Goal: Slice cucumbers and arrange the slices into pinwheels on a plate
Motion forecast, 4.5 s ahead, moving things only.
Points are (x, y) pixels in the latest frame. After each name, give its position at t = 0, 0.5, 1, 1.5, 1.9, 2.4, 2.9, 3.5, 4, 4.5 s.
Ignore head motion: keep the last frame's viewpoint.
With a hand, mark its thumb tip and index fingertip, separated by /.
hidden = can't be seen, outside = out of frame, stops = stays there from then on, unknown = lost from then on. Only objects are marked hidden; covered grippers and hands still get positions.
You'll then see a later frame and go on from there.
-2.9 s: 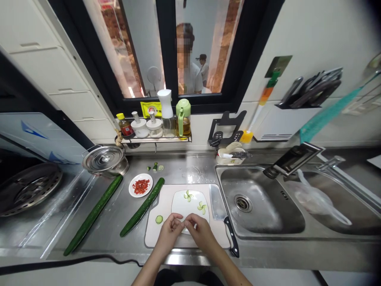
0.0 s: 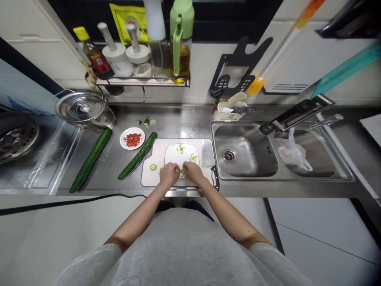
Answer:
thin cucumber slice: (153, 167) (153, 167) (153, 167) (153, 167) (153, 167) (153, 167) (152, 166) (153, 165) (171, 166) (171, 166)
left hand: (178, 171)/(179, 170) (175, 169)/(176, 167) (176, 170)/(177, 168) (150, 169)/(150, 169) (150, 172)/(150, 171) (150, 169)/(149, 165) (152, 167)/(151, 164) (156, 164)/(154, 163) (170, 163)/(169, 161) (172, 164)/(170, 158)
right hand: (185, 167)/(183, 169) (185, 168)/(184, 170) (182, 169)/(182, 170) (206, 161)/(206, 163) (196, 175)/(195, 178) (194, 177)/(193, 180) (192, 177)/(192, 180) (186, 176)/(186, 177) (176, 163)/(176, 166) (175, 167)/(176, 169)

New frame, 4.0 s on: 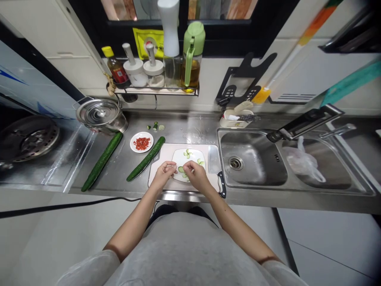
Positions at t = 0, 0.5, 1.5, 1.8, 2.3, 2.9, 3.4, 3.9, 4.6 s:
thin cucumber slice: (180, 169) (180, 168) (178, 168) (177, 162) (177, 161) (178, 163) stops
left hand: (178, 166)/(177, 164) (180, 167)/(178, 162) (179, 168)/(176, 161) (177, 163)/(176, 156) (176, 162)/(177, 157) stops
right hand: (184, 167)/(184, 170) (184, 171)/(184, 173) (181, 172)/(182, 174) (179, 166)/(180, 167) (179, 163)/(179, 165) (180, 163)/(179, 162) (180, 163)/(179, 161) (181, 164)/(181, 165) (182, 165)/(183, 165)

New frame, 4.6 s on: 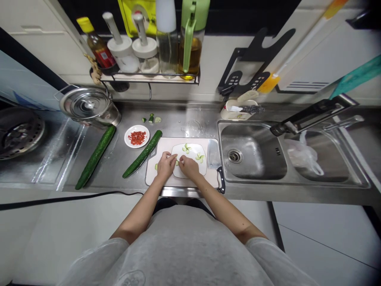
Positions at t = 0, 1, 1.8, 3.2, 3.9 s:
left hand: (175, 159)/(177, 155) (169, 159)/(170, 153) (174, 160)/(174, 155) (161, 160)/(161, 155) (158, 167)/(155, 165)
right hand: (181, 161)/(181, 161) (206, 169)/(206, 168) (205, 166)/(204, 166) (186, 155)/(184, 155) (208, 165)/(206, 165)

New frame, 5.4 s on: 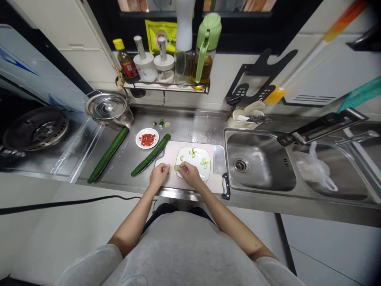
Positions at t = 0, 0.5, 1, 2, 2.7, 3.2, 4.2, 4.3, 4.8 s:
thin cucumber slice: (177, 168) (176, 167) (177, 167) (177, 170) (178, 168) (181, 166) (182, 162) stops
left hand: (169, 165)/(170, 169) (175, 164)/(174, 167) (177, 165)/(175, 165) (167, 173)/(169, 168) (176, 159)/(178, 171) (183, 166)/(178, 166) (180, 162)/(177, 162) (180, 162)/(177, 162) (180, 161)/(177, 159)
right hand: (178, 168)/(180, 171) (178, 168)/(179, 170) (179, 168)/(180, 172) (179, 169)/(180, 173) (180, 169)/(180, 170) (183, 165)/(186, 167) (185, 158)/(185, 160) stops

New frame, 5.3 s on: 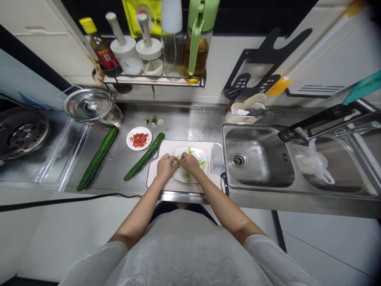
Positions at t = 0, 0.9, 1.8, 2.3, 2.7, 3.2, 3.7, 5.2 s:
left hand: (178, 163)/(177, 160) (178, 163)/(177, 159) (174, 161)/(175, 159) (175, 163)/(176, 162) (175, 163)/(176, 162) (175, 163)/(176, 162) (175, 163)/(176, 162) (170, 159)/(171, 158)
right hand: (181, 159)/(182, 159) (184, 158)/(183, 158) (181, 162)/(180, 160) (180, 157)/(180, 160) (180, 158)/(179, 159) (180, 157)/(178, 160) (180, 158)/(179, 159) (198, 157)/(195, 156)

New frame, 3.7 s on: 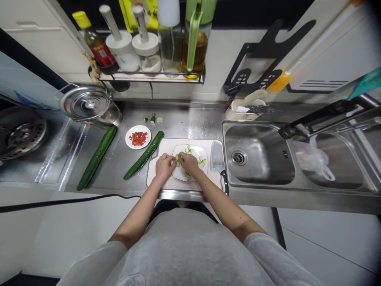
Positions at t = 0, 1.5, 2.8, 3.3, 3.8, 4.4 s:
left hand: (175, 162)/(176, 160) (170, 158)/(170, 156) (158, 174)/(156, 164) (157, 171)/(159, 163) (144, 154)/(145, 150) (134, 139)/(133, 139)
right hand: (180, 156)/(179, 158) (198, 155)/(195, 154) (212, 175)/(210, 173) (211, 175)/(210, 172) (211, 170)/(210, 168) (214, 171)/(213, 170)

